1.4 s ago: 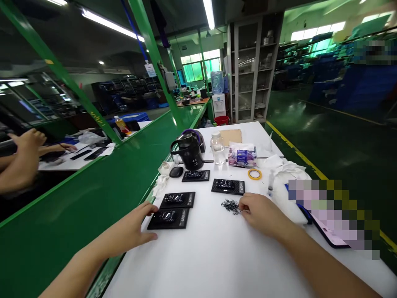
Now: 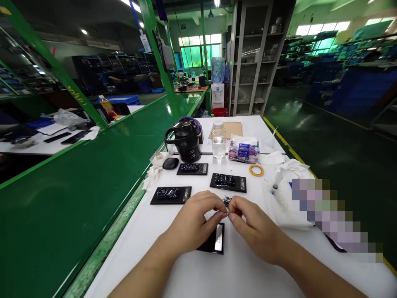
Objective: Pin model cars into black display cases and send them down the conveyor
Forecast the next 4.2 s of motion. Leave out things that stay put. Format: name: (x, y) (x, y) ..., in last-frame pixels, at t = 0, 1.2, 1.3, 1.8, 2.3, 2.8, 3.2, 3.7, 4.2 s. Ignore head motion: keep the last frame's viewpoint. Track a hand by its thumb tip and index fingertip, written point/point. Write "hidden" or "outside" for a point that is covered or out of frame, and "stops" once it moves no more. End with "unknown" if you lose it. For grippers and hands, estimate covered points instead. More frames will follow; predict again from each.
model car on black base: (205, 237) (205, 237) (205, 237) (205, 237) (205, 237) (199, 236) (184, 245) (184, 246) (182, 249)
tiny black pin: (228, 212) (229, 215) (231, 215) (231, 211) (230, 213) (192, 197) hidden hidden hidden
left hand: (222, 212)/(226, 217) (225, 214)/(224, 220) (226, 214)/(225, 220) (228, 212)/(226, 220) (224, 215)/(228, 218) (187, 201)/(189, 203) (175, 247)/(180, 248) (176, 246)/(182, 247) (176, 241)/(176, 231)
right hand: (231, 213)/(234, 220) (235, 220)/(236, 228) (236, 219)/(236, 227) (231, 215)/(233, 221) (232, 216)/(232, 221) (226, 244)/(216, 218) (198, 274)/(191, 242) (196, 276)/(185, 249) (197, 272)/(184, 247)

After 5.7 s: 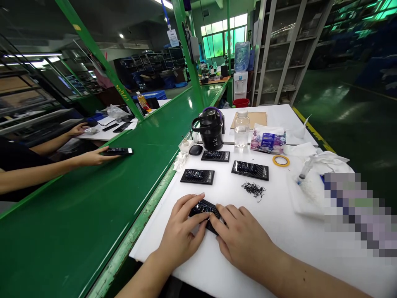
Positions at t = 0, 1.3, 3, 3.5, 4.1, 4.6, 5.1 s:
model car on black base: (205, 215) (205, 218) outside hidden hidden hidden hidden
model car on black base: (117, 151) (117, 151) (123, 185) (148, 182) (286, 168) (356, 172) hidden
glue syringe: (305, 170) (305, 170) hidden (306, 157) (294, 157) (331, 177) (332, 187)
left hand: (200, 220)/(211, 215) (204, 214)/(203, 192) (124, 197)/(124, 173) unknown

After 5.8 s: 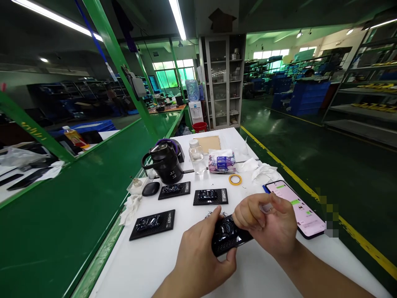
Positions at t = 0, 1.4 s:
model car on black base: (230, 234) (175, 264)
glue syringe: (265, 208) (260, 181)
left hand: (224, 247)/(222, 208) (159, 278)/(175, 238)
right hand: (270, 192)/(266, 224) (248, 176)/(254, 171)

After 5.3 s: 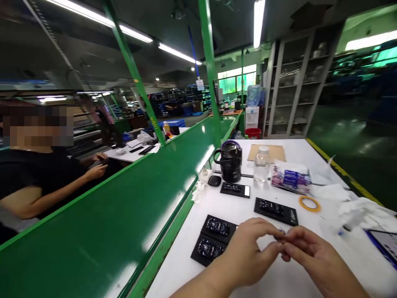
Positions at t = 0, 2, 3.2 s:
tiny black pin: (283, 238) (289, 244) (211, 245)
left hand: (284, 247)/(287, 236) (285, 259)/(290, 248) (213, 243)/(211, 251)
right hand: (284, 242)/(287, 244) (286, 252)/(286, 254) (264, 270)/(254, 253)

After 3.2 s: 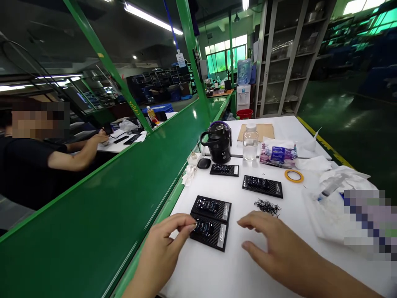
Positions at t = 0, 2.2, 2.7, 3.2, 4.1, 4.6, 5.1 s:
model car on black base: (262, 186) (218, 241) (221, 234) (208, 279) (196, 278) (196, 279) (192, 276)
model car on black base: (224, 170) (224, 170) (222, 169) (215, 188) stops
tiny black pin: (196, 224) hidden hidden (171, 247) hidden hidden hidden
right hand: (247, 239)/(238, 225) (233, 234)/(222, 223) (234, 173)/(230, 162) (225, 295)/(213, 275) outside/(196, 286) outside/(195, 278) outside/(197, 274)

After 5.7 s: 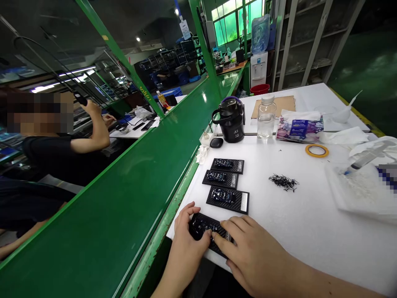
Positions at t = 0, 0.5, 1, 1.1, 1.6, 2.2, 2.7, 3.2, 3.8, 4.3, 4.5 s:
model car on black base: (228, 199) (228, 199) (228, 199) (228, 199) (228, 199) (228, 199) (227, 200) (229, 209) stops
model car on black base: (210, 232) (210, 234) (209, 235) (207, 234) (185, 229) (116, 209) (116, 209) (116, 209) (116, 209) hidden hidden
left hand: (206, 230)/(199, 210) (205, 228)/(199, 210) (203, 227)/(198, 207) (199, 230)/(197, 207) (171, 232)/(174, 207) (184, 201)/(185, 184) (231, 210)/(248, 195) (261, 188)/(265, 176) (267, 183)/(264, 188) (258, 181)/(264, 180) (258, 182)/(266, 181)
right hand: (227, 261)/(212, 237) (227, 261)/(211, 236) (226, 260)/(212, 235) (226, 259)/(213, 236) (254, 213)/(243, 208) (311, 181)/(302, 182) (301, 176)/(296, 181) (292, 166)/(281, 169) (271, 184)/(263, 181) (269, 182)/(267, 186) (270, 183)/(268, 188)

